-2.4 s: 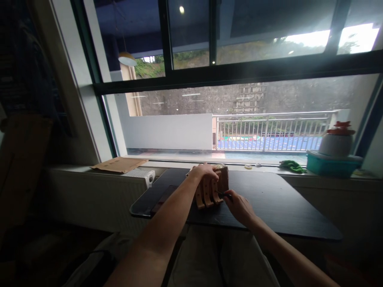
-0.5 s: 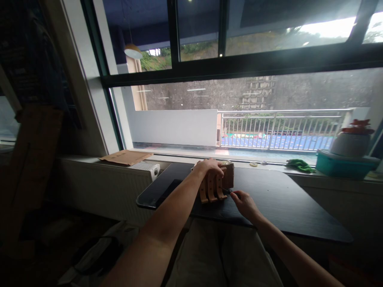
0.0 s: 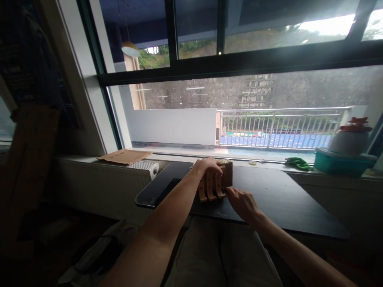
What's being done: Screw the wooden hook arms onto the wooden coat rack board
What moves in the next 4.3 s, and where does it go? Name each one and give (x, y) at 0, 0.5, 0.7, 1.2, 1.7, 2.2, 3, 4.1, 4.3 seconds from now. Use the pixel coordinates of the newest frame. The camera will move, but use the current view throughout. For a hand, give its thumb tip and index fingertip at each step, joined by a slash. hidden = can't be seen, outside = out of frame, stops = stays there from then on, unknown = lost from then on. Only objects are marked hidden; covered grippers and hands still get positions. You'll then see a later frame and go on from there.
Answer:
left hand: (222, 176)/(222, 164) (221, 176)/(220, 164) (221, 176)/(222, 163) (221, 176)/(220, 164) (221, 176)/(220, 163) (221, 176)/(220, 164) (220, 175)/(220, 163) (207, 180)/(197, 168) (210, 181)/(202, 174)

